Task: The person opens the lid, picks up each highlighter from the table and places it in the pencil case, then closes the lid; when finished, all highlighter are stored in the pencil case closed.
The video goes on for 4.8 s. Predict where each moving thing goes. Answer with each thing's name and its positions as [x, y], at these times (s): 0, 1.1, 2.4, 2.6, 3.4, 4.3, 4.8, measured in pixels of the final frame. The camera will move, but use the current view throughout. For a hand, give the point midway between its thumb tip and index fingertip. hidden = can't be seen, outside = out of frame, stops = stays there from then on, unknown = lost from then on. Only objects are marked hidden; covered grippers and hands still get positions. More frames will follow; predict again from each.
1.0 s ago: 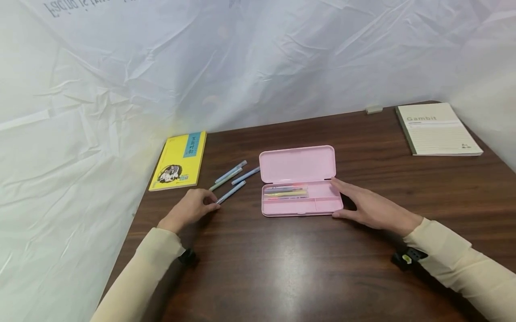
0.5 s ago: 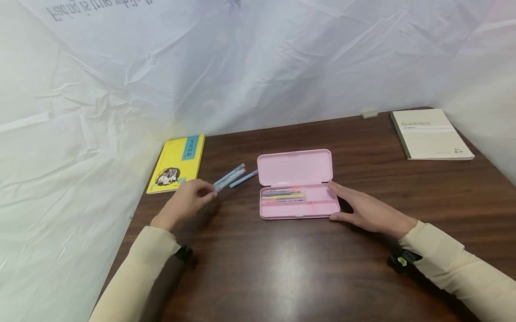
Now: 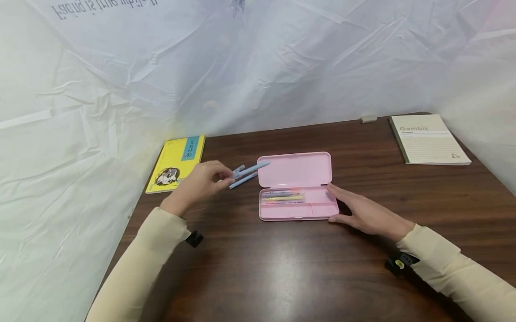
light blue highlighter: [251, 170] [286, 195] stops
pale green highlighter: [224, 182] [224, 182] [224, 182] [224, 182] [224, 182] [225, 182] [228, 169]
left hand: [234, 181] [272, 199] [258, 189] [237, 179] [211, 193] [212, 193] [214, 182]

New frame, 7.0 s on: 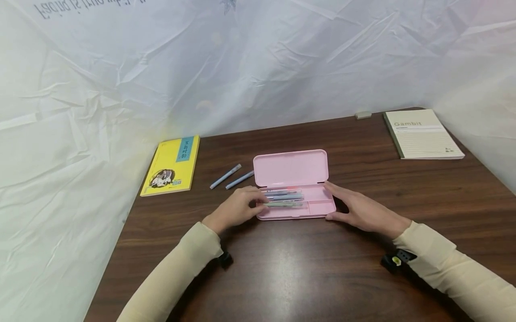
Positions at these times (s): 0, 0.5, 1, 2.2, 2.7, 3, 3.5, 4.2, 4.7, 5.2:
light blue highlighter: [226, 176] [226, 176] [226, 176] [226, 176] [226, 175] [225, 175] [226, 168] [248, 167] [266, 172] [285, 190]
left hand: [270, 208] [271, 210] [268, 208] [215, 183] [217, 185] [216, 185] [215, 180] [235, 178] [251, 182] [269, 196]

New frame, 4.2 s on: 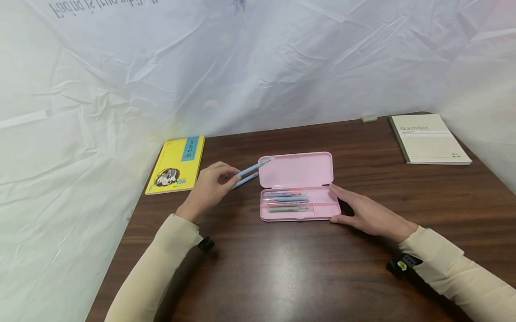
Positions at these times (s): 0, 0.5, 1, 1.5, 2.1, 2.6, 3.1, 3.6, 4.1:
light blue highlighter: [254, 167] [272, 173] [290, 191] [292, 209] [290, 212] stops
left hand: [240, 178] [256, 183] [274, 197] [279, 212] [275, 214] [275, 214] [242, 193] [230, 185] [238, 185]

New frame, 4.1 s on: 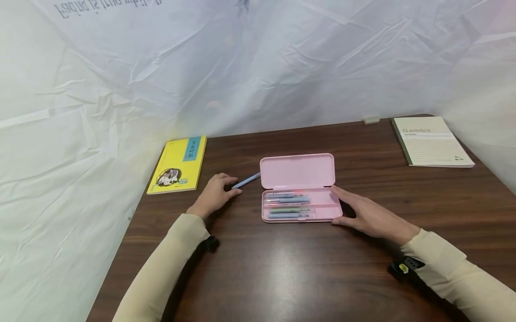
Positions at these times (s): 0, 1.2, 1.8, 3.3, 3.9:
light blue highlighter: [247, 181] [245, 167] [291, 188] [292, 210] [292, 213]
left hand: [240, 186] [232, 177] [273, 193] [279, 212] [278, 212]

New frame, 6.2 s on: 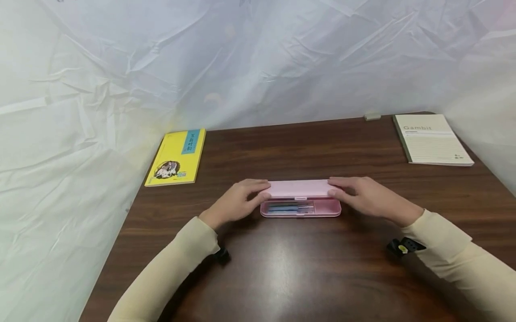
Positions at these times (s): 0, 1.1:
right hand: [332, 186] [330, 200]

